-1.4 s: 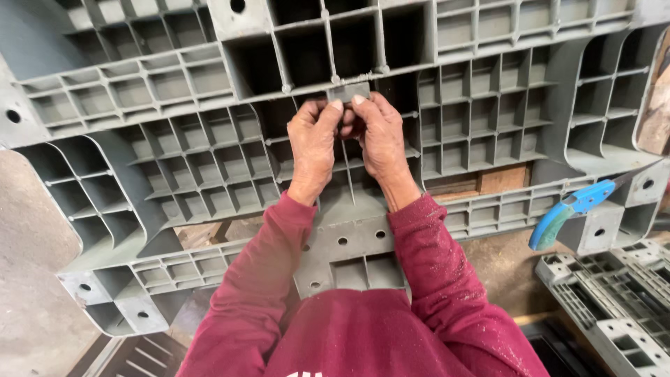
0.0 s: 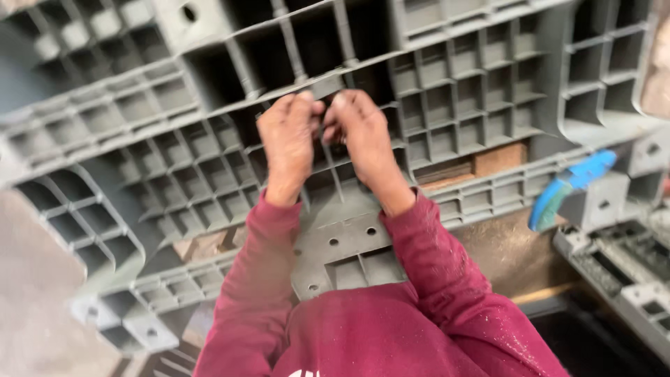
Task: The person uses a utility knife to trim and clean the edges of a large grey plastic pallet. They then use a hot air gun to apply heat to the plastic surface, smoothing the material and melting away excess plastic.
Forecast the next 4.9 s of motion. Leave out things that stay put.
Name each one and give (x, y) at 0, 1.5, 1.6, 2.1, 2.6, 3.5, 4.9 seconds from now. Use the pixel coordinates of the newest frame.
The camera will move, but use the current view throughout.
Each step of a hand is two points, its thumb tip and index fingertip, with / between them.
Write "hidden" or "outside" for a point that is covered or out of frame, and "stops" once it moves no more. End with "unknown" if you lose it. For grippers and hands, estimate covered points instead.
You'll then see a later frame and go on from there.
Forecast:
blue-handled hand saw: (581, 176) (333, 145) (328, 135) (331, 138) (319, 108) (321, 178) (396, 196)
small grey plastic piece: (326, 88) (311, 75) (310, 74) (313, 76) (320, 80) (325, 206) (330, 199)
left hand: (304, 94)/(315, 106) (293, 82)/(309, 101) (293, 82)/(309, 100) (297, 81)/(312, 101) (300, 90)/(313, 111) (321, 208)/(309, 190) (334, 207)/(322, 205)
right hand: (339, 99)/(331, 102) (344, 185)/(356, 154) (340, 182)/(351, 149) (340, 169)/(348, 131) (334, 150)/(343, 118) (341, 226)/(344, 219) (426, 217)/(406, 193)

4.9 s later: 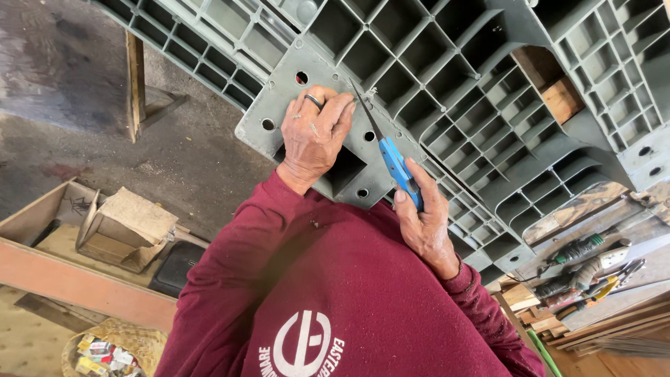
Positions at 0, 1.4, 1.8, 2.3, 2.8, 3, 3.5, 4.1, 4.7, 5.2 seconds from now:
blue-handled hand saw: (390, 155) (390, 141) (393, 135) (388, 129) (386, 111) (385, 115) (378, 101) (383, 105) (378, 100) (376, 113)
small grey plastic piece: (361, 99) (359, 94) (362, 90) (358, 85) (360, 82) (358, 84) (361, 89) (352, 70) (357, 73) (360, 91)
left hand: (352, 109)/(350, 95) (352, 107)/(351, 90) (355, 109)/(350, 84) (352, 102)/(348, 76) (353, 102)/(348, 78) (352, 100)/(347, 78) (351, 103)/(349, 78) (345, 101)/(341, 73) (353, 106)/(349, 79) (349, 111)/(348, 84)
right hand: (399, 191)/(409, 162) (402, 179)/(409, 149) (406, 171)/(411, 139) (402, 165)/(406, 131) (405, 152)/(401, 110) (404, 155)/(400, 109) (395, 139)/(391, 90) (403, 150)/(401, 108) (398, 151)/(396, 106) (402, 155)/(389, 112)

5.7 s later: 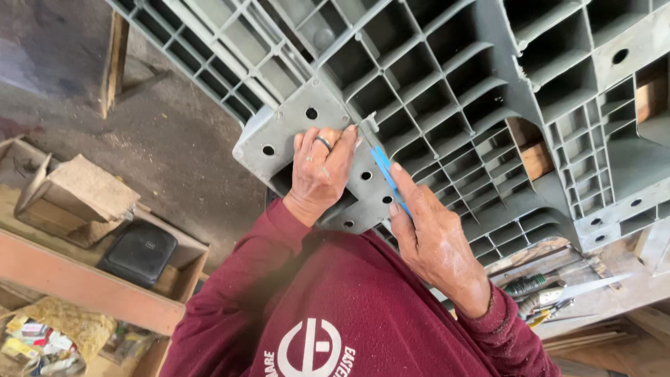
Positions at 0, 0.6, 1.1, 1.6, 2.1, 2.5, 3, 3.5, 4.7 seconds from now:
blue-handled hand saw: (381, 161) (380, 148) (369, 131) (398, 169) (390, 165) (384, 163) (372, 140) (387, 157) (387, 157)
right hand: (397, 213)/(401, 170) (391, 186)/(389, 149) (394, 183)/(388, 144) (409, 208)/(408, 162) (395, 207)/(398, 163) (392, 197)/(394, 161) (399, 195)/(393, 151) (403, 212)/(407, 168) (402, 202)/(404, 161)

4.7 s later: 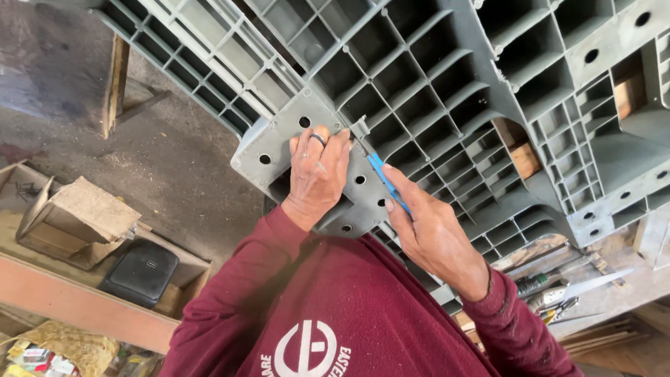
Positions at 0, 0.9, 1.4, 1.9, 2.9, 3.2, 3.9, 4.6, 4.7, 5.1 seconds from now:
blue-handled hand saw: (378, 167) (375, 157) (429, 142) (409, 107) (404, 117) (411, 121) (411, 129) (438, 157) (434, 171) (460, 224)
small grey plastic piece: (354, 130) (349, 144) hidden hidden (213, 155) hidden hidden (387, 175) (396, 189) (472, 265)
left hand: (348, 149)/(346, 132) (349, 148)/(349, 133) (365, 117)/(373, 106) (374, 87)/(368, 90) (221, 181)/(217, 168) (180, 212)/(184, 190) (446, 40)/outside (391, 174)/(405, 165) (400, 189)/(416, 177) (476, 266)/(477, 260)
right hand: (393, 209)/(394, 170) (395, 183)/(392, 147) (423, 189)/(434, 164) (429, 174)/(431, 153) (403, 179)/(426, 165) (402, 184)/(425, 168) (409, 187)/(428, 176) (432, 221)/(452, 217) (439, 240)/(456, 231) (463, 295)/(485, 287)

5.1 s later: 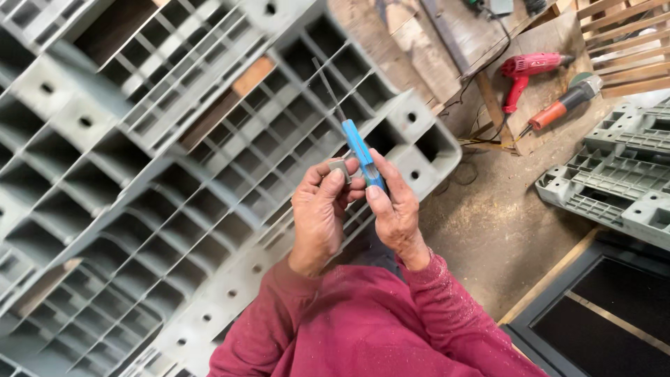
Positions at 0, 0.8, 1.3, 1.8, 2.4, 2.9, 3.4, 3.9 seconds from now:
blue-handled hand saw: (356, 141) (483, 50) outside outside outside hidden hidden hidden
small grey plastic piece: (339, 171) (468, 68) (509, 7) outside (356, 131) (194, 202) (82, 136) (99, 124)
soldering iron with green and black handle: (476, 3) (476, 3) (476, 3) outside (430, 126) (283, 225) (237, 211) (243, 209)
left hand: (335, 170)/(339, 161) (471, 66)/(468, 62) (508, 12)/(507, 11) outside (361, 134)/(364, 132) (194, 209)/(199, 195) (75, 134)/(69, 125) (89, 129)/(93, 122)
right hand: (374, 186)/(373, 151) (487, 60)/(505, 25) outside outside (447, 154)/(433, 148) (275, 258)/(276, 244) (220, 236)/(231, 223) (219, 235)/(234, 214)

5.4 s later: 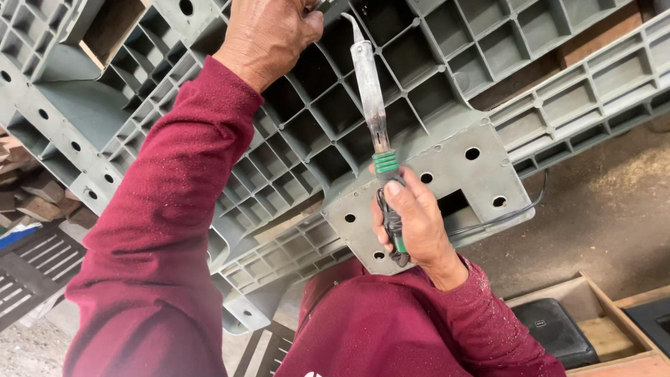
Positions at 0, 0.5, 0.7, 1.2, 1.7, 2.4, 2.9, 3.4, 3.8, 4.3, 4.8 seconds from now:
small grey plastic piece: (326, 6) (325, 4) (327, 5) (326, 8) (317, 18) hidden hidden hidden hidden hidden hidden
soldering iron with green and black handle: (385, 161) (379, 154) (376, 153) (373, 147) (370, 138) (366, 132) (361, 132) (368, 138) stops
left hand: (315, 15)/(305, 29) (318, 16)/(306, 23) (320, 19)/(309, 17) (319, 20)/(307, 21) (313, 30)/(301, 29) stops
right hand: (394, 184)/(375, 175) (403, 171)/(361, 173) (398, 170)/(357, 171) (406, 164)/(353, 168) (396, 166)/(354, 168) (396, 160)/(351, 164) (391, 158)/(347, 162) (396, 165)/(356, 169) (397, 166)/(356, 171) (391, 172)/(355, 172) (388, 176)/(350, 172)

